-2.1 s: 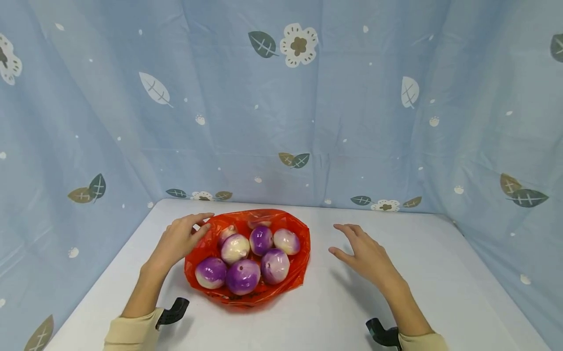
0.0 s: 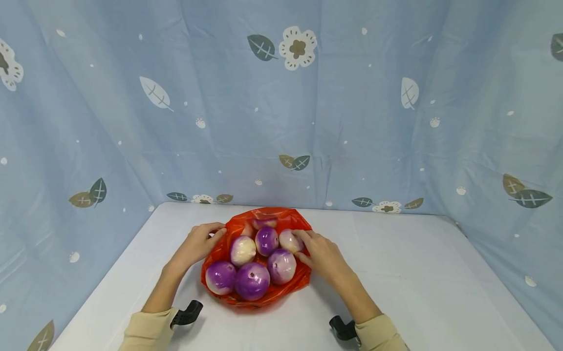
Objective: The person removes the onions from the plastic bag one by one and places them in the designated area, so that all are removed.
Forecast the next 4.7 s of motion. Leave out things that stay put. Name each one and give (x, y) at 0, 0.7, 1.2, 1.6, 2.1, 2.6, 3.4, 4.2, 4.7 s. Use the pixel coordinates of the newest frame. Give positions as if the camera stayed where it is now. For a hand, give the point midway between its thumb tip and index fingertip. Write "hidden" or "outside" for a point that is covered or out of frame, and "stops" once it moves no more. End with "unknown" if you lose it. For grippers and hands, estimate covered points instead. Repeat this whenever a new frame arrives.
small pale purple and white onion: (292, 241) (303, 239) (314, 235) (324, 231) (334, 229) (339, 232) (342, 239) stops
right hand: (291, 246) (305, 244) (317, 242) (328, 237) (339, 235) (343, 237) (346, 243) stops

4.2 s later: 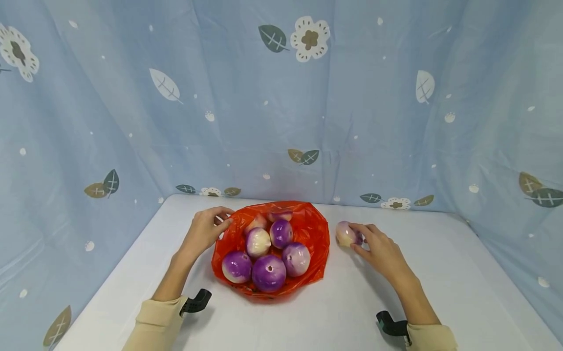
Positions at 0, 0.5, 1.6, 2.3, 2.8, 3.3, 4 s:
right hand: (351, 240) (350, 239) (347, 237) (306, 250) (297, 259) (294, 263) (295, 263)

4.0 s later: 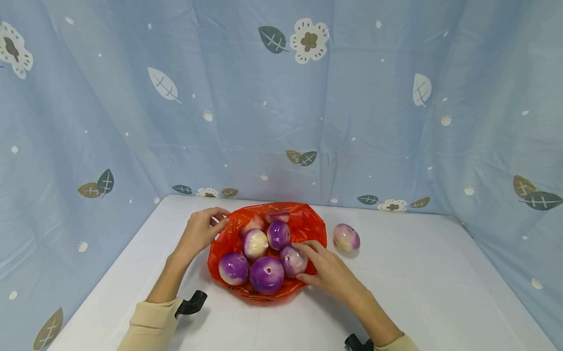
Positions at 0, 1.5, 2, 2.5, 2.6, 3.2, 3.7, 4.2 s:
round purple and pale pink onion: (294, 260) (308, 251) (335, 235) (358, 229) (361, 229) (372, 231) (378, 235) (378, 240)
right hand: (293, 264) (309, 255) (337, 241) (363, 234) (365, 233) (376, 235) (381, 237) (382, 244)

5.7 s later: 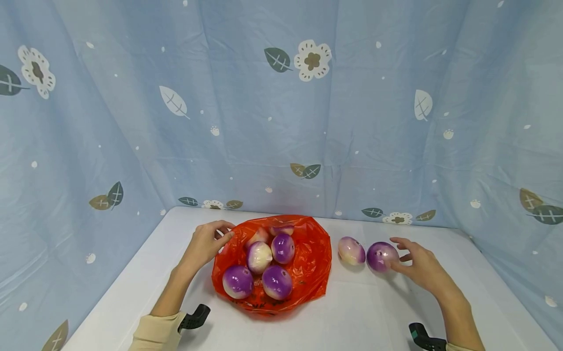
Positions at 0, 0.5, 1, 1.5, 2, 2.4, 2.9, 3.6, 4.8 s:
right hand: (390, 255) (392, 251) (374, 250) (363, 255) (340, 261) (327, 268) (308, 273) (282, 283) (280, 284)

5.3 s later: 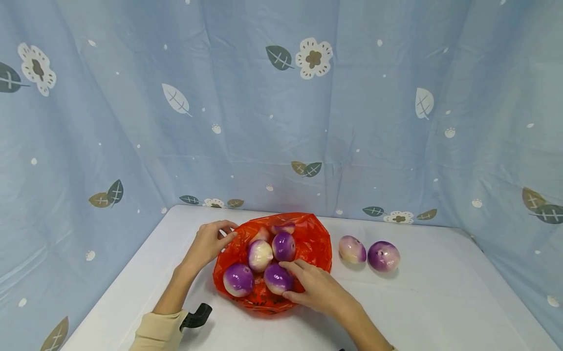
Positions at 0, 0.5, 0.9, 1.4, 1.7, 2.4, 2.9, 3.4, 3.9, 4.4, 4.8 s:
deep purple and white onion: (279, 279) (281, 280) (286, 280) (300, 274) (303, 275) (310, 267) (332, 257) (364, 247) (383, 243) (399, 241) (411, 243)
right hand: (279, 283) (283, 284) (286, 283) (302, 278) (306, 277) (310, 271) (335, 262) (369, 253) (388, 248) (404, 245) (416, 245)

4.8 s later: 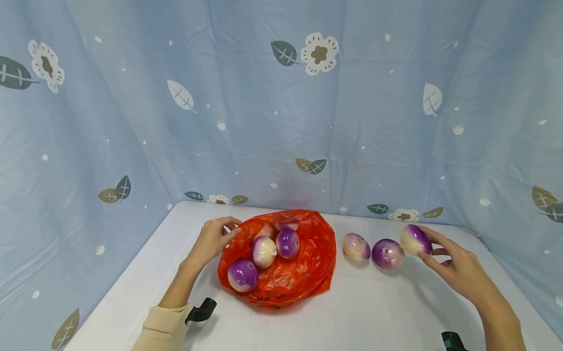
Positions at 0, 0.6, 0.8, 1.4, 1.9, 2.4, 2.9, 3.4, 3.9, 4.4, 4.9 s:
deep purple and white onion: (416, 241) (422, 248) (420, 253) (418, 258) stops
right hand: (421, 243) (425, 251) (423, 255) (420, 260) (420, 262) (422, 265) (424, 259) (424, 255) (410, 251) (387, 254) (367, 261)

